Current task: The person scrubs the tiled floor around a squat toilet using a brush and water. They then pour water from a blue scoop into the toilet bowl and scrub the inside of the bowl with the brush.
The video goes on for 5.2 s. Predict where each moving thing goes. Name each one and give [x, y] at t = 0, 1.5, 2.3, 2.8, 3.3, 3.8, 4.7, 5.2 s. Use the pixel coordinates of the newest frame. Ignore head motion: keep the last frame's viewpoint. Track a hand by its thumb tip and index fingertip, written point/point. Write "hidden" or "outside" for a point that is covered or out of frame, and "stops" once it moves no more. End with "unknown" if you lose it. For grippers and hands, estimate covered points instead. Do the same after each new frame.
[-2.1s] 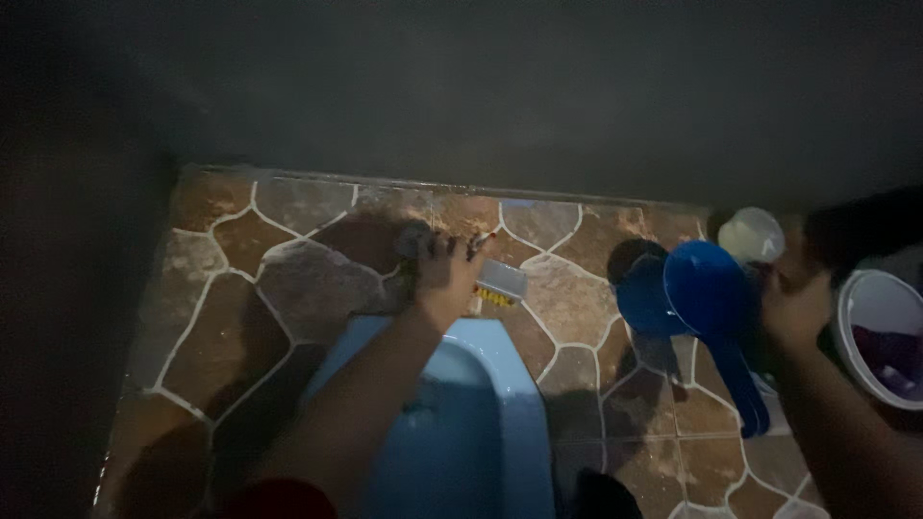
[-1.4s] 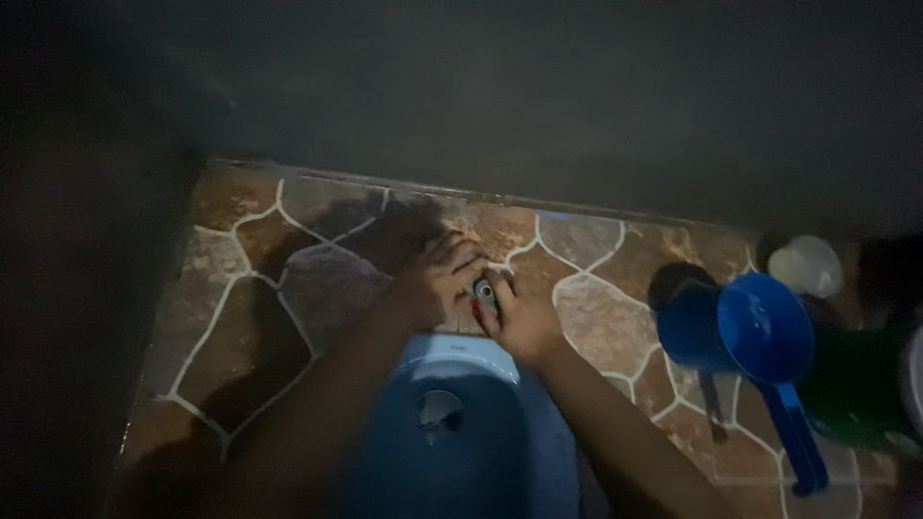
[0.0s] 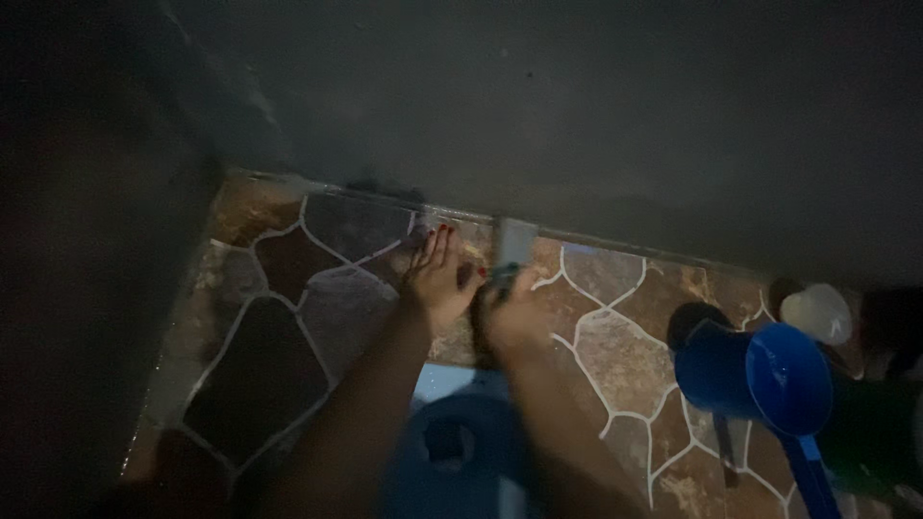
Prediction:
gray scrub brush with yellow bristles: [505, 275] [452, 255] [662, 305] [477, 289] [556, 298] [584, 366] [450, 334] [501, 345]
left hand: [478, 268]/[448, 224] [427, 247]/[413, 209] [414, 247]/[403, 223] [423, 249]/[411, 229] [416, 254]/[408, 239] [421, 265]/[411, 242] [408, 315]/[389, 282] [390, 371]/[354, 334]
right hand: [491, 288]/[530, 269] [441, 270]/[465, 262] [642, 317]/[681, 312] [463, 319]/[482, 291] [543, 318]/[565, 308] [581, 396]/[606, 374] [456, 364]/[476, 332] [514, 380]/[516, 320]

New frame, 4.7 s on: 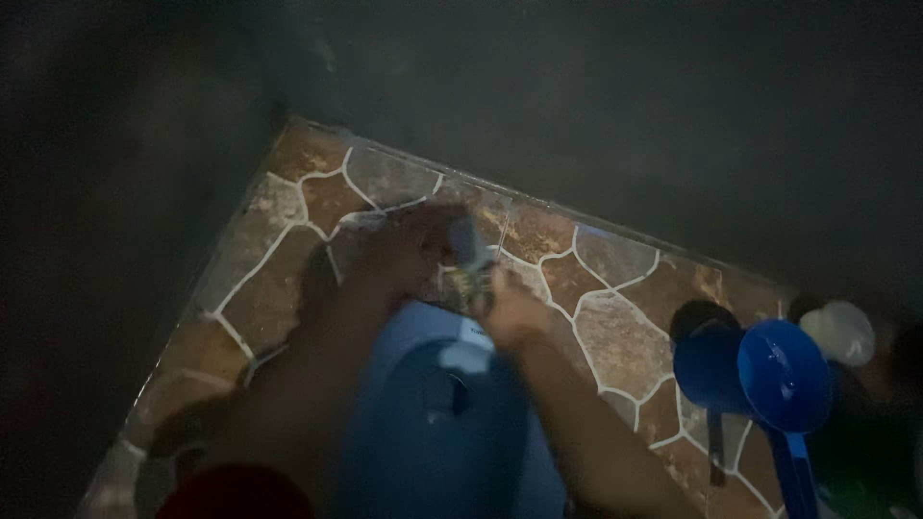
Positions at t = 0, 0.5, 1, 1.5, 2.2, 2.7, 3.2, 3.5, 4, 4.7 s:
gray scrub brush with yellow bristles: [473, 271] [516, 286] [470, 329] [463, 437] outside outside outside outside outside outside
blue plastic water scoop: [772, 376] [772, 376] [772, 376] [772, 376] [772, 376] [772, 376] [772, 376] [742, 395] [627, 384] [566, 371]
left hand: [439, 251]/[425, 224] [418, 297]/[390, 265] [364, 421]/[323, 361] [367, 489]/[352, 429] outside outside outside outside/[475, 515] outside outside
right hand: [476, 296]/[495, 273] [524, 317]/[531, 266] [462, 367]/[458, 314] [480, 463]/[454, 448] outside outside [671, 432]/[651, 410] [742, 404]/[725, 392] [622, 404]/[613, 397] [581, 414]/[571, 376]

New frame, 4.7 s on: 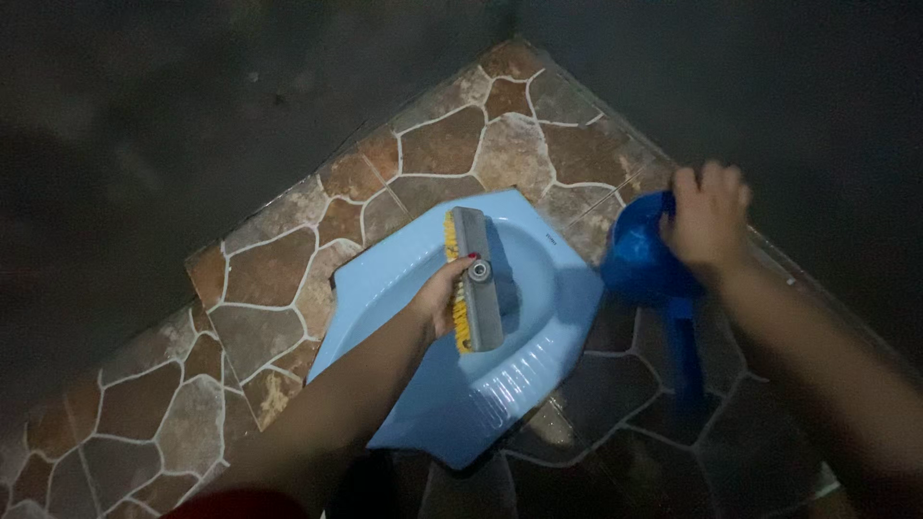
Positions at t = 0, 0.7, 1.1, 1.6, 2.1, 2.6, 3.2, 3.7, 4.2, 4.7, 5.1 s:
gray scrub brush with yellow bristles: [473, 278] [492, 274] [464, 263] [445, 247] [514, 300] [379, 398] [435, 367] [439, 339] [346, 407] [345, 379] [359, 422]
blue plastic water scoop: [659, 252] [638, 253] stops
left hand: [471, 258]/[488, 268] [488, 252]/[508, 263] [458, 240]/[478, 252] [432, 226]/[457, 231] [377, 260]/[384, 263] [313, 269]/[315, 272] [342, 299]/[343, 305] [294, 309]/[287, 317] [249, 332]/[246, 338] [199, 366]/[196, 360] [168, 373]/[167, 369]
right hand: [666, 223]/[677, 191] [652, 227]/[636, 234] [544, 187]/[529, 193] [473, 241]/[482, 208] [496, 297]/[492, 276] [372, 384]/[397, 388] [390, 357]/[413, 364] [426, 337]/[437, 323] [338, 424]/[345, 393] [342, 402]/[320, 367] [359, 439]/[324, 415]

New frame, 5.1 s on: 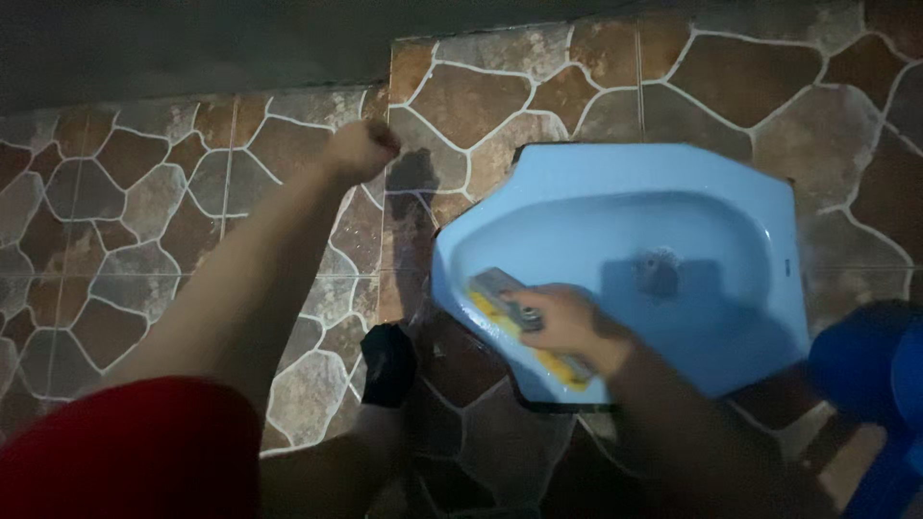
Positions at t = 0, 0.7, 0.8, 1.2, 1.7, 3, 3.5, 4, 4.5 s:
gray scrub brush with yellow bristles: [529, 327] [509, 325] [505, 312] [542, 362] [750, 355] [663, 201] [731, 167] [835, 226] [684, 196]
left hand: [394, 155]/[393, 149] [409, 202]/[404, 189] [425, 240]/[436, 224] [505, 302]/[525, 283] [612, 350]/[633, 309] [626, 224]/[667, 179] [735, 161]/[764, 101] [878, 192]/[896, 190] [661, 189]/[653, 166]
right hand: [520, 342]/[500, 295] [508, 347]/[487, 305] [495, 331]/[483, 297] [524, 364]/[517, 315] [713, 316]/[713, 287] [666, 188]/[666, 207] [723, 176]/[695, 167] [810, 240]/[814, 211] [675, 194]/[658, 198]

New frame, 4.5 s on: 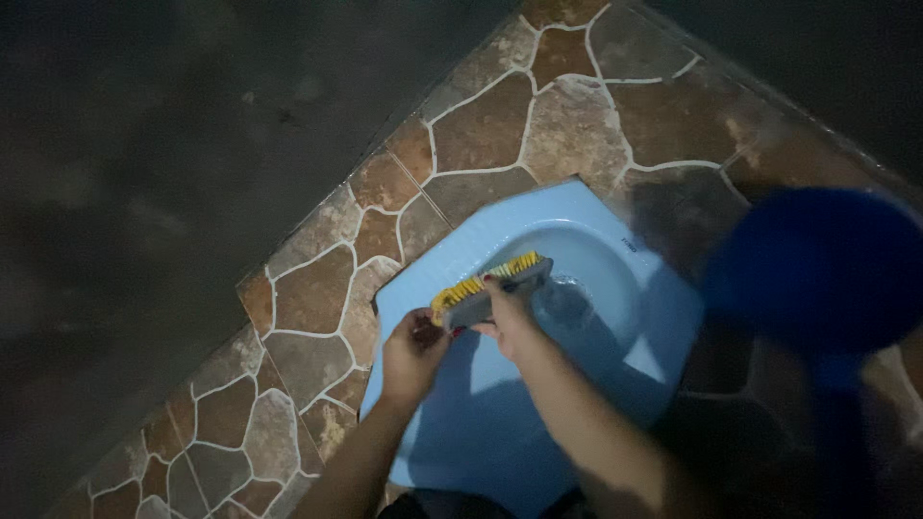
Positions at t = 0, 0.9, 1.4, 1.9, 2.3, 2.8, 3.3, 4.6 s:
gray scrub brush with yellow bristles: [492, 288] [603, 307] [614, 339] [599, 316] [609, 342] [597, 345] [584, 288] [605, 305]
left hand: [453, 327]/[436, 309] [509, 338]/[506, 335] [477, 353]/[476, 349] [473, 348]/[473, 346] [472, 349]/[469, 346] [489, 341]/[489, 336] [499, 342]/[495, 338] [507, 344]/[502, 340]
right hand: [493, 278]/[491, 280] [608, 322]/[602, 301] [631, 347]/[632, 335] [596, 348]/[604, 342] [619, 349]/[633, 341] [597, 352]/[611, 343] [599, 293]/[604, 271] [603, 325]/[622, 308]

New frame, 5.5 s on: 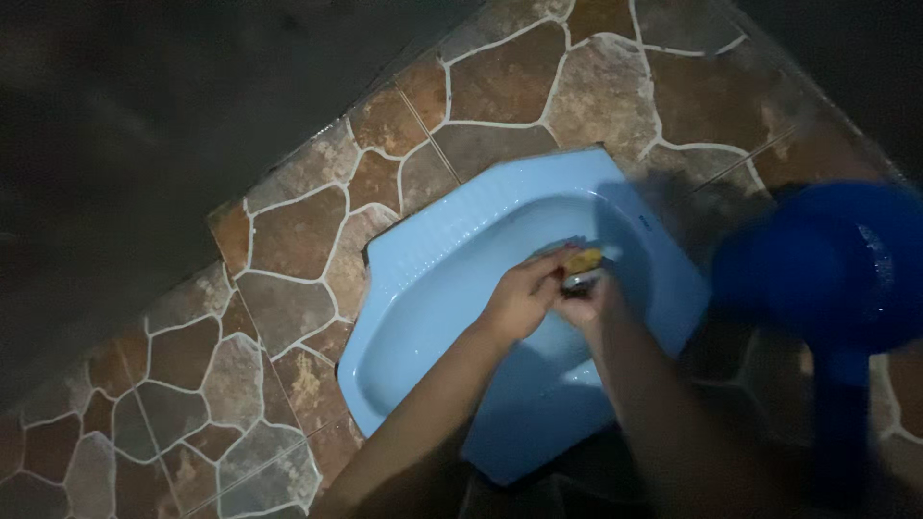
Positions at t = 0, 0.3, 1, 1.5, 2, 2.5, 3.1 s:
gray scrub brush with yellow bristles: [581, 268] [550, 287] [569, 259] [578, 305] [563, 347] [549, 341] [561, 370]
left hand: [555, 278]/[571, 251] [521, 274]/[531, 237] [492, 271]/[496, 234] [492, 276]/[495, 237] [479, 276]/[483, 237] [486, 267]/[491, 230] [466, 326]/[497, 300]
right hand: [586, 247]/[567, 254] [563, 266]/[543, 275] [583, 265]/[592, 246] [579, 315]/[589, 304] [579, 379]/[589, 363] [541, 373]/[552, 369] [564, 408]/[575, 408]

